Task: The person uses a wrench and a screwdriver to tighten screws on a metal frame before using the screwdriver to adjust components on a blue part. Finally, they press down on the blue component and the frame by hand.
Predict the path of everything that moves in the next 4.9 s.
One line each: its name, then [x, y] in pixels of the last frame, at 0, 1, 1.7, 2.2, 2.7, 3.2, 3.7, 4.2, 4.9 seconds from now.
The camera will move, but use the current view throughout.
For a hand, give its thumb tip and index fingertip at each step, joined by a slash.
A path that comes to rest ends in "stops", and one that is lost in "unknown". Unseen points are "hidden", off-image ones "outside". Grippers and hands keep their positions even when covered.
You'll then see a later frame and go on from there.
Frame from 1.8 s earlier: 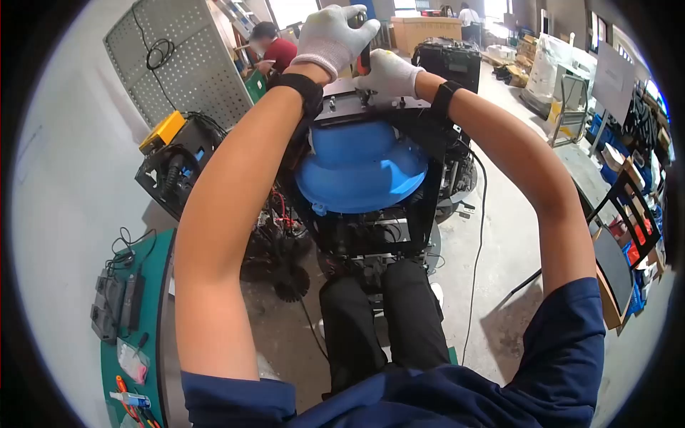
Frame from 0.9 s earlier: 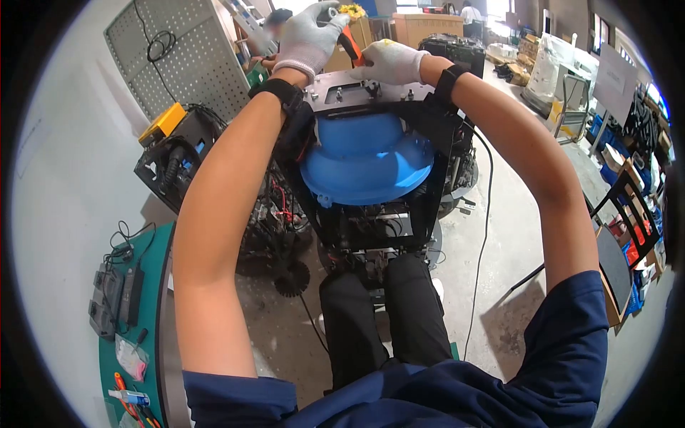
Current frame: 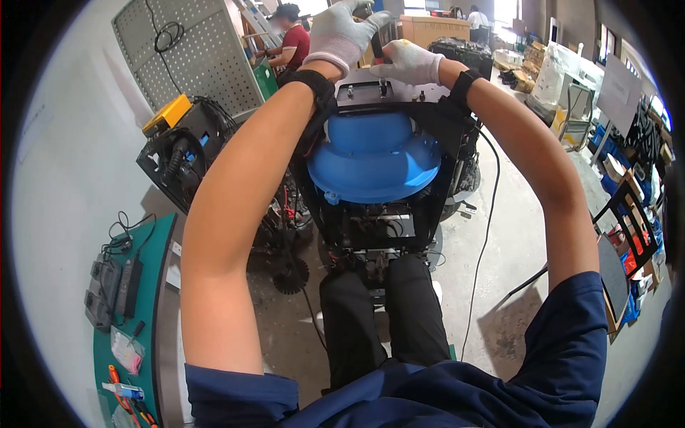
adjustable wrench with orange and black handle: [376, 43] [363, 44] [414, 42] stops
left hand: [383, 11]/[369, 4] [352, 13]/[344, 9] [382, 93]/[366, 87] [381, 93]/[373, 89] [378, 91]/[368, 84] [378, 93]/[371, 87] [382, 94]/[372, 87] [378, 86]/[378, 82] [381, 91]/[376, 85]
right hand: [371, 73]/[386, 68] [367, 74]/[377, 68] [395, 55]/[393, 64] stops

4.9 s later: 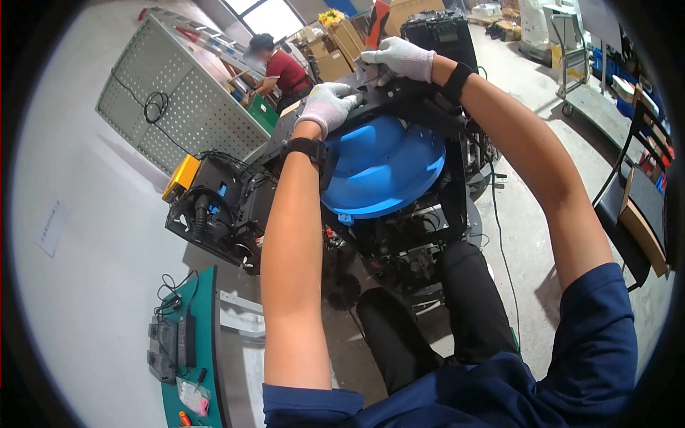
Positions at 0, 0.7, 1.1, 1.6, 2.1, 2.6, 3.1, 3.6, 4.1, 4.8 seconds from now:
adjustable wrench with orange and black handle: [374, 39] [373, 38] [372, 41] [373, 38] [385, 41] [378, 42] [370, 44] [340, 44] [346, 46] [349, 45]
left hand: [358, 99]/[353, 94] [357, 99]/[359, 92] [358, 97]/[351, 97] [362, 99]/[351, 96] [361, 97]/[354, 93] [354, 99]/[355, 92] [353, 98]/[355, 90] [335, 91]/[342, 76] [339, 93]/[341, 76] [348, 88]/[349, 84]
right hand: [358, 56]/[361, 67] [359, 56]/[367, 68] [359, 56]/[367, 72] [362, 56]/[370, 69] [372, 66]/[360, 59] [361, 60]/[362, 60] [356, 56]/[358, 58] [337, 68]/[339, 60] [345, 71]/[347, 65] [326, 28]/[342, 21]

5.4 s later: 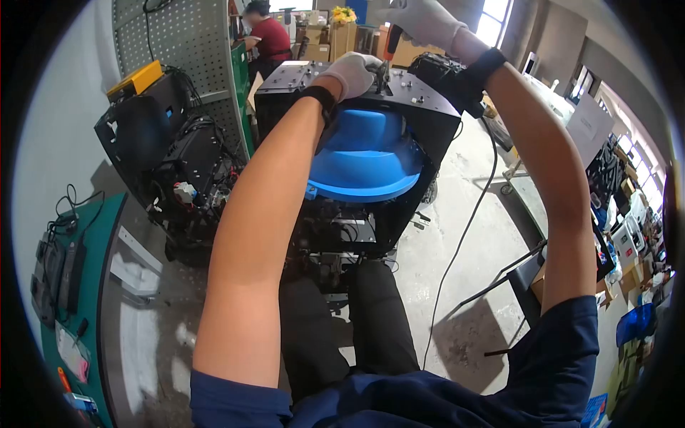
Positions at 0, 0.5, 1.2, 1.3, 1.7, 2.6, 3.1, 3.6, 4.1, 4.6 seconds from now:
adjustable wrench with orange and black handle: [393, 42] [402, 39] [401, 42] [400, 42] [403, 44] [371, 48] [406, 44] [398, 45] stops
left hand: [371, 76]/[382, 69] [383, 64]/[375, 64] [386, 72]/[373, 66] [386, 73]/[373, 67] [381, 76]/[371, 70] [359, 71]/[370, 64] [372, 73]/[376, 65] [380, 84]/[373, 73] stops
right hand: [384, 15]/[394, 20] [414, 5]/[416, 8] [417, 13]/[414, 13] [417, 15]/[413, 14] [417, 23]/[414, 19] [356, 9]/[364, 8] [422, 19]/[419, 24] [406, 19]/[400, 21] [399, 18]/[403, 26] [399, 17]/[402, 24]

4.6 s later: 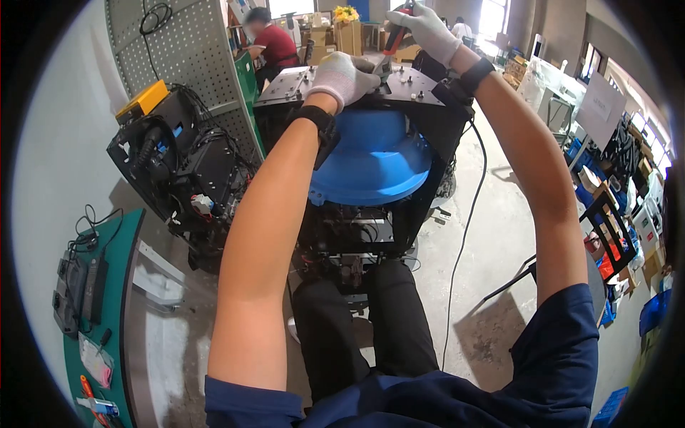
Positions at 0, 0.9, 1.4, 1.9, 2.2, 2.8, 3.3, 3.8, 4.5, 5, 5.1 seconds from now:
adjustable wrench with orange and black handle: [394, 43] [383, 50] [394, 42] [406, 47] [396, 42] [396, 45] [358, 49] [402, 44] [382, 49] [384, 38] [393, 37]
left hand: [376, 82]/[372, 71] [371, 79]/[371, 67] [374, 72]/[377, 63] [376, 76]/[369, 66] [378, 79]/[371, 71] [369, 79]/[372, 71] [360, 78]/[358, 70] [379, 81]/[371, 69] [363, 78]/[369, 68] [365, 71]/[365, 63] [370, 72]/[367, 64]
right hand: [387, 12]/[392, 18] [365, 24]/[384, 22] [370, 24]/[394, 18] [406, 20]/[416, 26] [394, 11]/[404, 20] [386, 20]/[403, 16] [337, 29]/[354, 22] [400, 18]/[407, 21] [374, 19]/[388, 22] [370, 12]/[383, 20] [387, 12]/[397, 23]

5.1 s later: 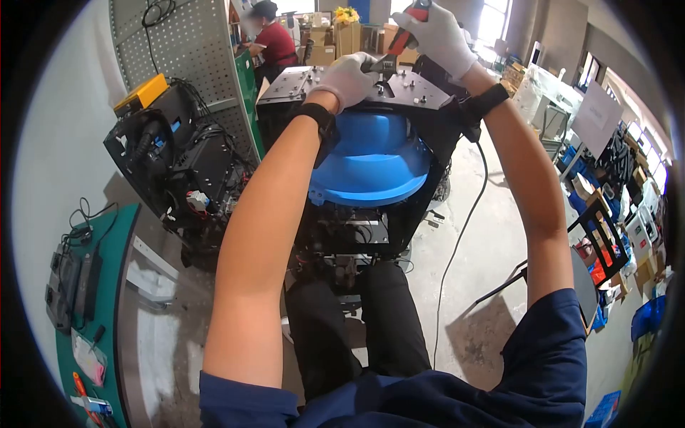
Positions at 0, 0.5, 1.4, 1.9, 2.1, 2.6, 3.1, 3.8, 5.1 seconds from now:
adjustable wrench with orange and black handle: [400, 42] [402, 46] [390, 52] [405, 53] [398, 53] [442, 56] [445, 68] [437, 84] [443, 88]
left hand: [374, 75]/[371, 67] [378, 79]/[371, 71] [371, 83]/[373, 71] [377, 83]/[379, 72] [372, 79]/[373, 73] [353, 76]/[358, 69] [320, 88]/[322, 86] [351, 97]/[328, 94] [317, 86]/[309, 83]
right hand: [396, 18]/[404, 28] [404, 18]/[409, 25] [384, 19]/[398, 27] [405, 24]/[415, 32] [397, 23]/[409, 27] [461, 34]/[457, 41] [457, 80]/[456, 65] [439, 98]/[443, 80] [443, 97]/[449, 82]

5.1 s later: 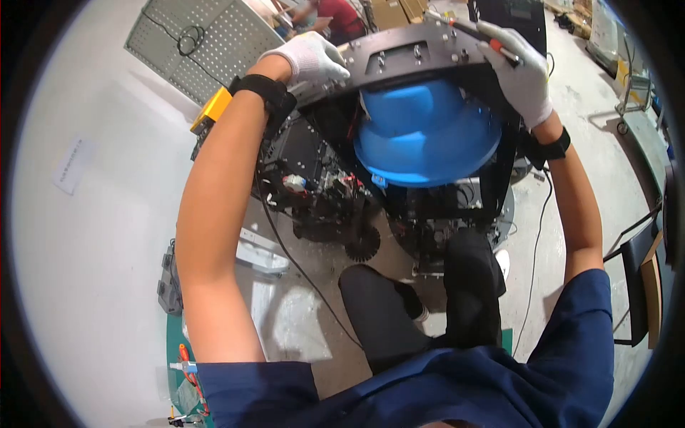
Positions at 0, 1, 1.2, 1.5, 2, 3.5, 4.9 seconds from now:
adjustable wrench with orange and black handle: [475, 34] [463, 42] [462, 39] [464, 38] [470, 39] [472, 51] [472, 51]
left hand: [344, 72]/[339, 69] [384, 129]/[374, 125] [389, 132]/[376, 132] [389, 133]/[383, 133] [373, 99]/[364, 100] [204, 308]/[196, 303] unknown
right hand: [482, 44]/[480, 24] [478, 49]/[475, 29] [480, 49]/[477, 31] [482, 48]/[478, 29] [484, 53]/[483, 35] [512, 66]/[509, 30] unknown

